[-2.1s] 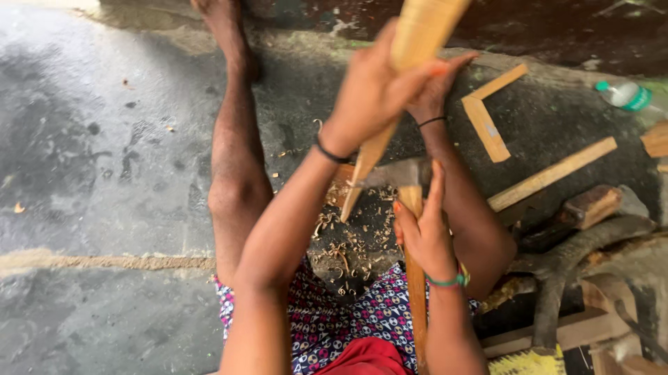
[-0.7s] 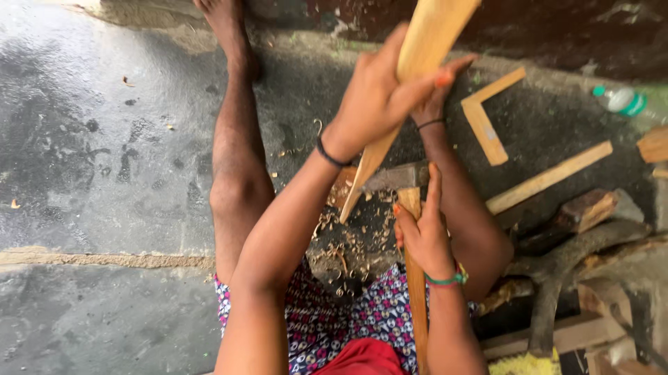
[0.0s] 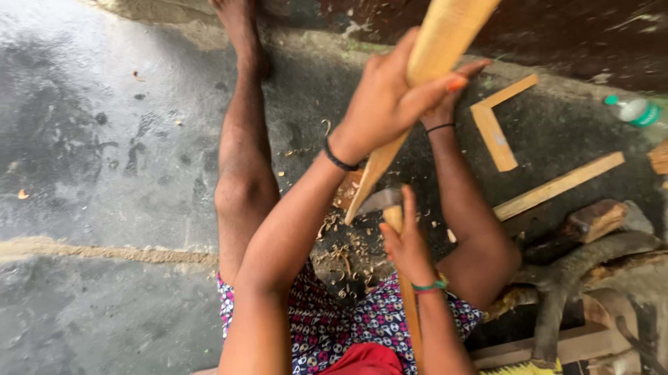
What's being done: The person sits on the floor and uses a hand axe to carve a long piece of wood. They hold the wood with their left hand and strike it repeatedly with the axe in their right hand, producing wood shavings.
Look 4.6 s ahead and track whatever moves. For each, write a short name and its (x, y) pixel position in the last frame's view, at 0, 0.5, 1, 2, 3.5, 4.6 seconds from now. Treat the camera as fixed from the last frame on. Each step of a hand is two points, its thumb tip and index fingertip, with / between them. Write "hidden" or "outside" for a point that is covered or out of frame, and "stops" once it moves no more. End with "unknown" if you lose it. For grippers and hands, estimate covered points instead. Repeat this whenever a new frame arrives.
long tapered piece of wood: (424, 71) (426, 64) (429, 67) (420, 49) (403, 71) (426, 83)
hand axe with wooden handle: (396, 227) (435, 223) (475, 220) (394, 221) (415, 221) (499, 241)
left hand: (463, 77)/(452, 27) (457, 70)/(441, 16) (461, 72)/(436, 32) (462, 66)/(445, 26) (433, 77)/(429, 48) (453, 97)/(449, 45)
right hand: (385, 225)/(412, 183) (418, 219)/(458, 182) (455, 221)/(525, 182) (384, 220)/(409, 180) (405, 219)/(443, 173) (469, 232)/(548, 195)

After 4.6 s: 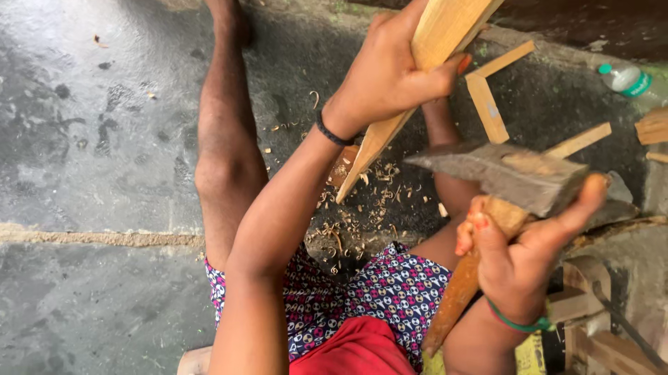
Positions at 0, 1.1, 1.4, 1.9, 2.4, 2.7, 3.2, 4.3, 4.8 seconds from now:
long tapered piece of wood: (430, 54) (414, 56) (417, 48) (427, 59) (421, 56) (415, 54) (424, 50) (412, 43) (338, 76)
hand axe with wooden handle: (499, 224) (414, 205) (479, 218) (455, 208) (408, 202) (471, 221) (441, 210) (393, 207) (410, 192)
left hand: (460, 70)/(458, 9) (444, 56)/outside (450, 51)/(453, 3) (451, 63)/(456, 4) (449, 61)/(445, 18) (445, 54)/(447, 11) (444, 59)/(450, 2) (437, 42)/outside (352, 34)/(355, 19)
right hand: (468, 215)/(552, 178) (405, 201)/(454, 154) (454, 209)/(536, 173) (440, 205)/(507, 157) (396, 202)/(435, 156) (448, 211)/(521, 170) (428, 211)/(482, 165) (379, 206)/(405, 162) (397, 187)/(425, 150)

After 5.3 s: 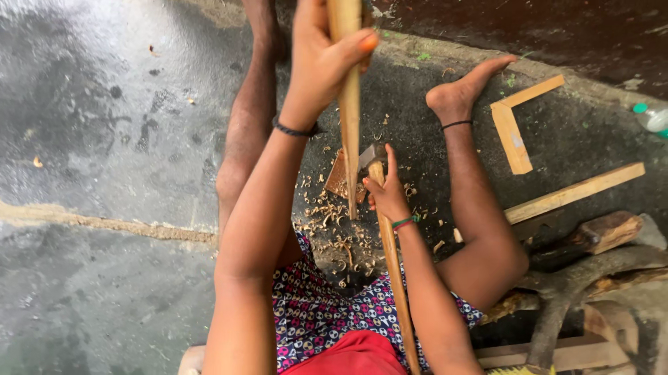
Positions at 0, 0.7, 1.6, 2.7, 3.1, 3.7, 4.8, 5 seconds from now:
long tapered piece of wood: (350, 89) (337, 92) (354, 87) (357, 51) (355, 75) (396, 64) (438, 38) (455, 44)
hand axe with wooden handle: (379, 191) (400, 201) (397, 205) (393, 197) (404, 192) (452, 224) (544, 280) (431, 210)
left hand: (378, 25)/(364, 10) (381, 19)/(373, 8) outside outside outside (466, 33)/outside (481, 46)/outside (491, 49)/outside
right hand: (366, 182)/(389, 145) (384, 186)/(403, 170) (391, 174)/(386, 179) (398, 167)/(381, 169) (398, 173)/(410, 150) (441, 213)/(481, 169) (515, 248)/outside (426, 199)/(477, 143)

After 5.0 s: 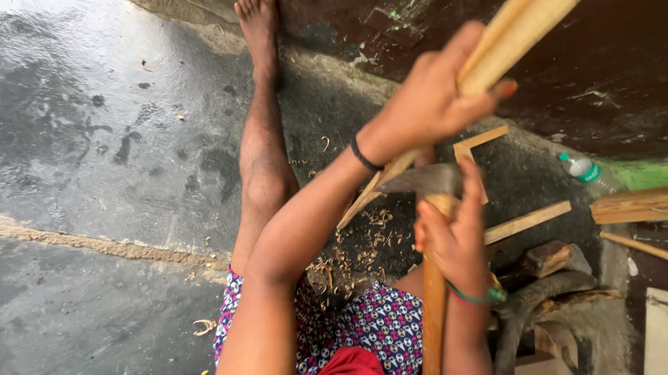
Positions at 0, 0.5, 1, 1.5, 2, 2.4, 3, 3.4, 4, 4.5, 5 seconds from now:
long tapered piece of wood: (472, 81) (470, 80) (459, 76) (442, 79) (462, 84) (441, 77) (438, 89) (432, 85) (453, 94) (434, 82) (436, 84)
hand axe with wooden handle: (438, 219) (542, 267) (546, 257) (451, 217) (427, 223) (544, 265) (509, 253) (416, 230) (424, 229) (530, 264) (450, 233)
left hand: (500, 87)/(489, 37) (501, 88)/(491, 41) (491, 81)/(483, 39) (470, 82)/(465, 46) (477, 100)/(478, 57) (466, 98)/(466, 52) (467, 101)/(468, 54) (465, 105)/(464, 61) (473, 107)/(474, 59) (462, 102)/(462, 54) (465, 103)/(462, 60)
right hand: (433, 210)/(476, 162) (520, 238)/(624, 213) (538, 233)/(632, 209) (440, 208)/(489, 161) (421, 223)/(455, 182) (518, 253)/(608, 215) (497, 243)/(564, 205) (405, 220)/(436, 180) (414, 228)/(446, 189) (507, 253)/(582, 220) (441, 227)/(484, 185)

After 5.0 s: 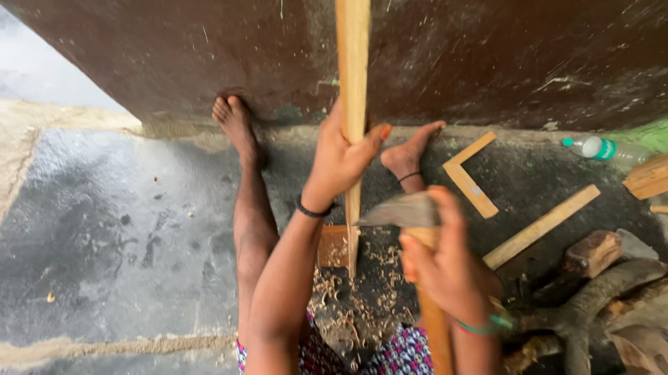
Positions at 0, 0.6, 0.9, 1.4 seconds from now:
long tapered piece of wood: (354, 125) (339, 127) stops
hand axe with wooden handle: (421, 245) (394, 247) (463, 250) (420, 246)
left hand: (383, 131)/(368, 100) (372, 131)/(360, 117) (367, 127)/(357, 109) (369, 125)/(360, 98)
right hand: (410, 242)/(435, 192) (381, 244)/(394, 199) (438, 244)/(477, 191) (417, 266)/(438, 217)

